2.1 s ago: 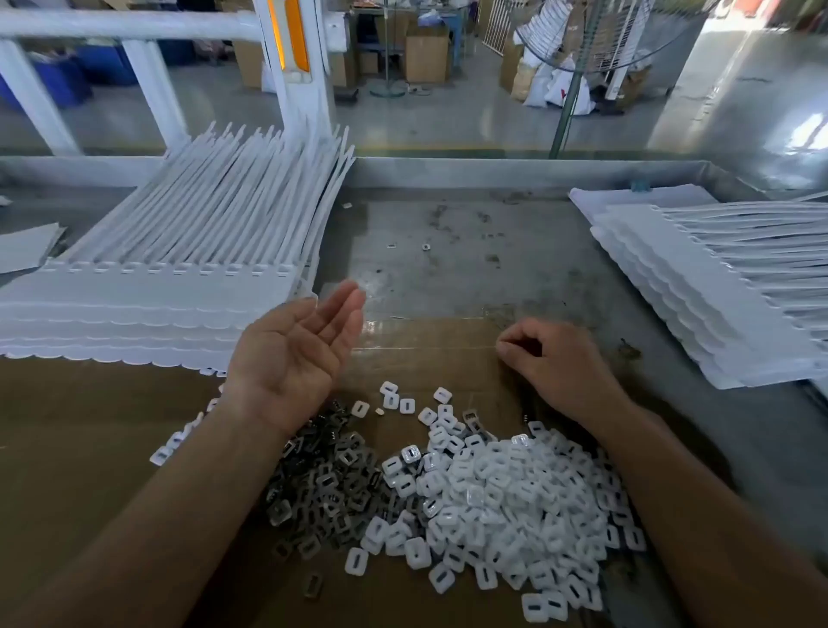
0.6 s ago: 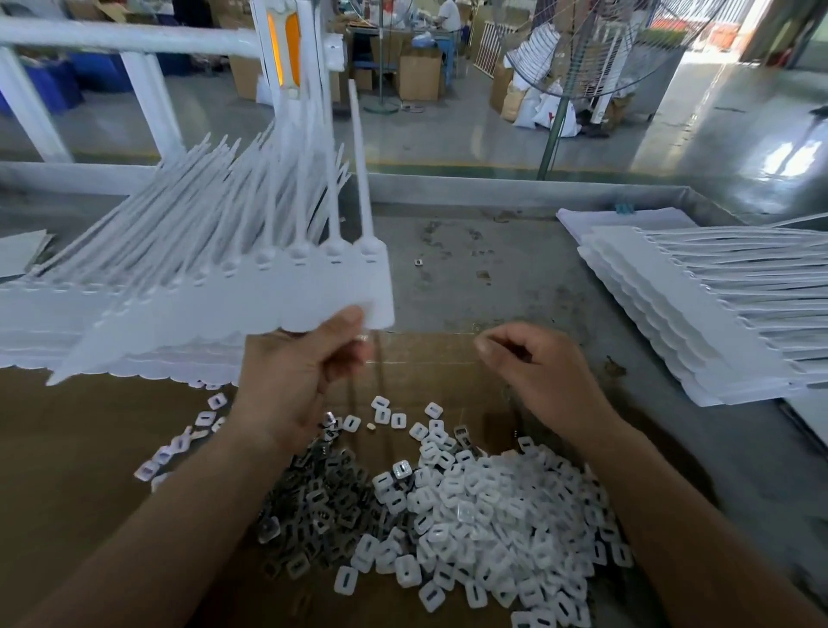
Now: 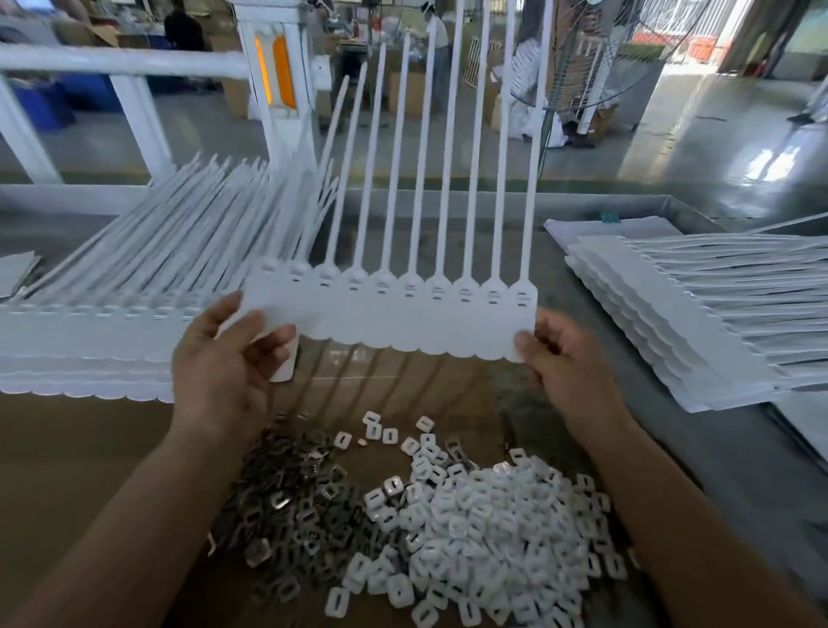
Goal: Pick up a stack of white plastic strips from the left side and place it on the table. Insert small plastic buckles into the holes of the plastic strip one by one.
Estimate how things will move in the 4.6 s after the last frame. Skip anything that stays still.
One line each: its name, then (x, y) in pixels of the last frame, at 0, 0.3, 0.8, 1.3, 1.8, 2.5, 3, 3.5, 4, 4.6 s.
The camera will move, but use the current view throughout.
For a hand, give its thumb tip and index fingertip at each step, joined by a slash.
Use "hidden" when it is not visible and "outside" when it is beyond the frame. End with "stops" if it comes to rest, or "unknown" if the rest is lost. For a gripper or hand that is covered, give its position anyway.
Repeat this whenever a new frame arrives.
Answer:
white plastic seal strip sheet: (399, 285) (431, 310) (447, 327) (443, 327) (445, 328) (450, 328) (455, 323) (446, 330) (455, 325) (451, 331)
small dark buckle insert: hidden hidden hidden hidden hidden (448, 379) (362, 322) (354, 332) stops
left hand: (265, 311)/(250, 295) (321, 346)/(314, 300) (320, 375)/(359, 324) (322, 371)/(363, 340) (324, 375)/(365, 338) (328, 378)/(375, 342) (349, 372)/(385, 354) (349, 370)/(389, 351) (342, 370)/(386, 350) (333, 368)/(380, 347)
right hand: (513, 328)/(500, 314) (537, 336)/(527, 326) (564, 338)/(568, 326) (523, 339)/(516, 328) (435, 440)/(439, 448) (441, 379)/(433, 377) (363, 313)/(356, 321) (355, 322)/(354, 333) (359, 315)/(352, 319) (417, 405)/(414, 401)

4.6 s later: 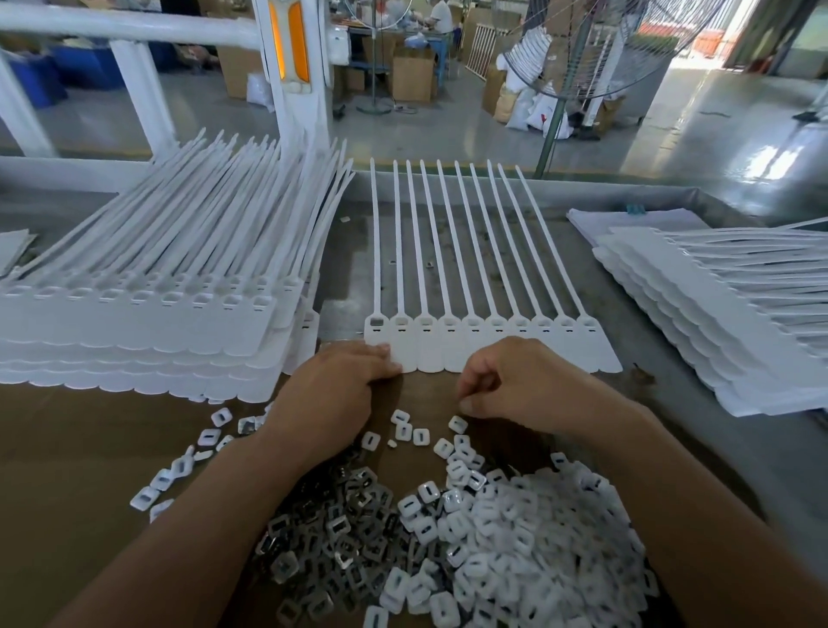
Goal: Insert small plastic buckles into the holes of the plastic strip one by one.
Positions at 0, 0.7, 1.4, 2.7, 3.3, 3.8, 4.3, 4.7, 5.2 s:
small dark buckle insert: hidden (489, 467) (425, 319) (400, 322) stops
small dark buckle insert: hidden hidden hidden hidden hidden (491, 468) (486, 447) (470, 390) (425, 316)
left hand: (358, 363)/(407, 340) (360, 363)/(407, 339) (373, 361)/(410, 342) (373, 362)/(412, 343) (368, 363)/(408, 341) (369, 364)/(409, 343) (370, 366)/(408, 343) stops
right hand: (450, 404)/(447, 400) (482, 467)/(481, 453) (430, 312)/(426, 323) (395, 320)/(397, 320) (473, 450)/(471, 445) (487, 471)/(486, 460) (478, 445)/(474, 441) (464, 394)/(464, 392) (425, 312)/(419, 314)

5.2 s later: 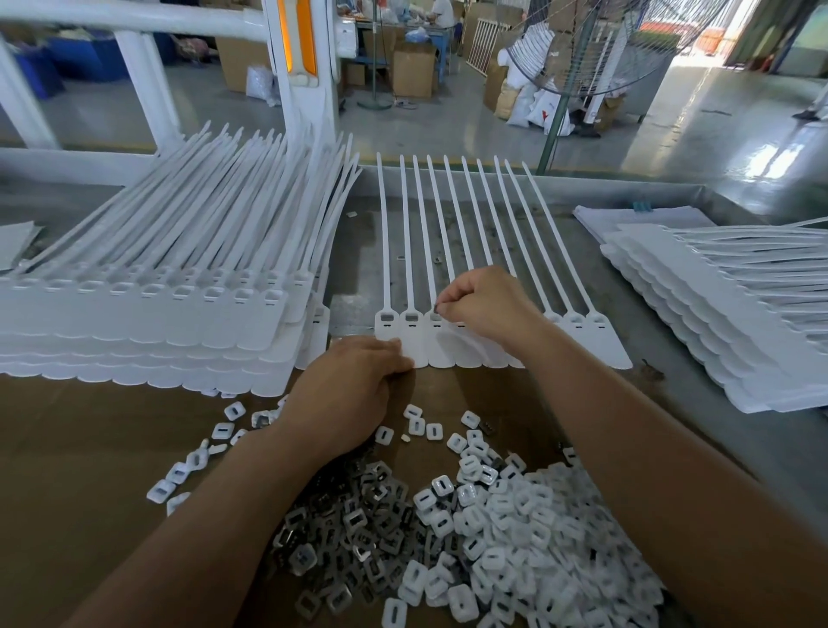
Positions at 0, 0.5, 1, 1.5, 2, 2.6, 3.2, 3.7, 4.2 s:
small dark buckle insert: hidden hidden hidden hidden hidden hidden (480, 352) (458, 315) (459, 319)
right hand: (435, 306)/(430, 309) (436, 309)/(434, 317) (436, 318)/(434, 311) (442, 332)/(439, 326) (474, 423)/(474, 411) (476, 407)/(472, 400) (477, 353)/(470, 344) (460, 308)/(448, 308) (460, 310)/(448, 313)

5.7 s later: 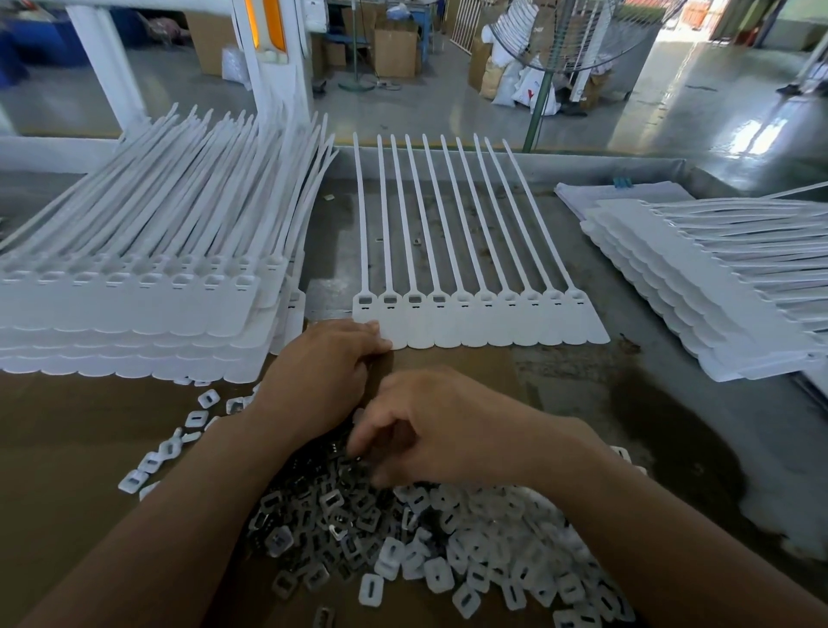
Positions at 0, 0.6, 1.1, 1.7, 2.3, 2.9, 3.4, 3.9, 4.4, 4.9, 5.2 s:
small dark buckle insert: hidden hidden hidden hidden hidden (451, 371) (461, 369) (464, 375) (464, 372) (464, 298) (463, 298)
right hand: (356, 481)/(329, 453) (394, 415)/(374, 418) (421, 412)/(400, 403) (393, 416)/(379, 405) (408, 388)/(392, 385) (445, 370)/(444, 374) (455, 367)/(456, 369) (464, 348)/(459, 355) (456, 374)/(459, 371) (471, 285)/(464, 294) (471, 283)/(462, 295)

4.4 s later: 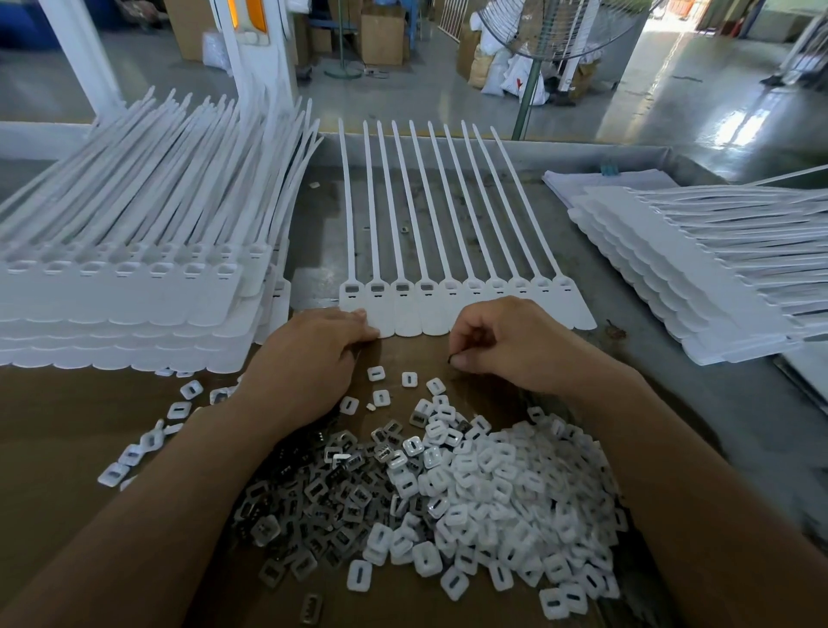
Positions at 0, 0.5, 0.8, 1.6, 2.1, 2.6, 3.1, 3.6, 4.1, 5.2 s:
small dark buckle insert: (452, 359) (452, 285) stops
small dark buckle insert: hidden (452, 363) (452, 363) (452, 363) (452, 363) (451, 361) (453, 365) (476, 296) (473, 284) (472, 283)
right hand: (445, 361)/(447, 357) (459, 272)/(452, 281) (459, 270)/(450, 282) (455, 270)/(449, 273) (451, 266)/(447, 258) (441, 367)/(439, 359) (447, 364)/(445, 356) (476, 286)/(464, 292) (483, 271)/(467, 279) (465, 276)/(458, 279)

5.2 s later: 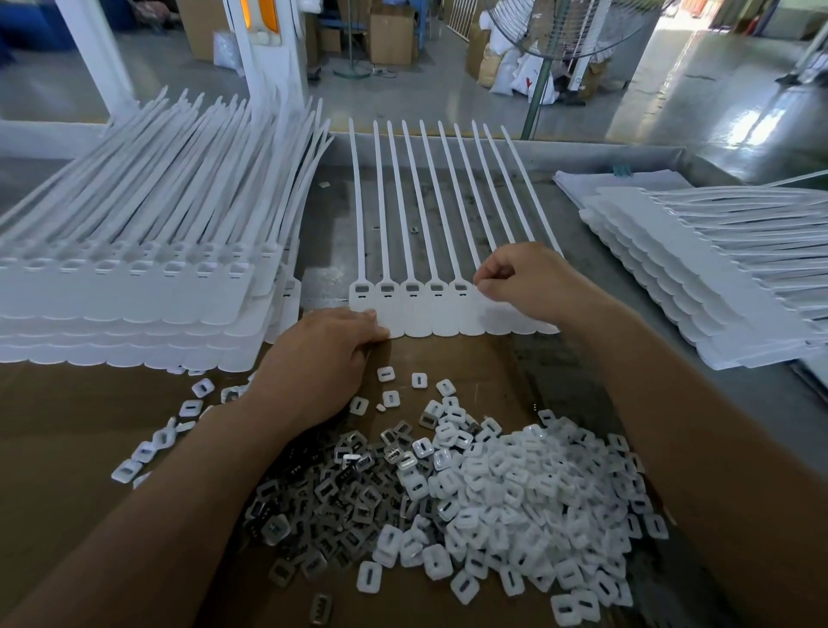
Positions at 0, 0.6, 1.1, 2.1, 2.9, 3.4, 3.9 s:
small dark buckle insert: hidden (399, 427) (405, 428) (507, 283) stops
right hand: (475, 277)/(468, 280) (395, 417)/(375, 412) (400, 426)/(402, 419) (505, 277)/(504, 277) (505, 279)/(501, 279) (522, 283)/(507, 272) (420, 376)/(414, 377)

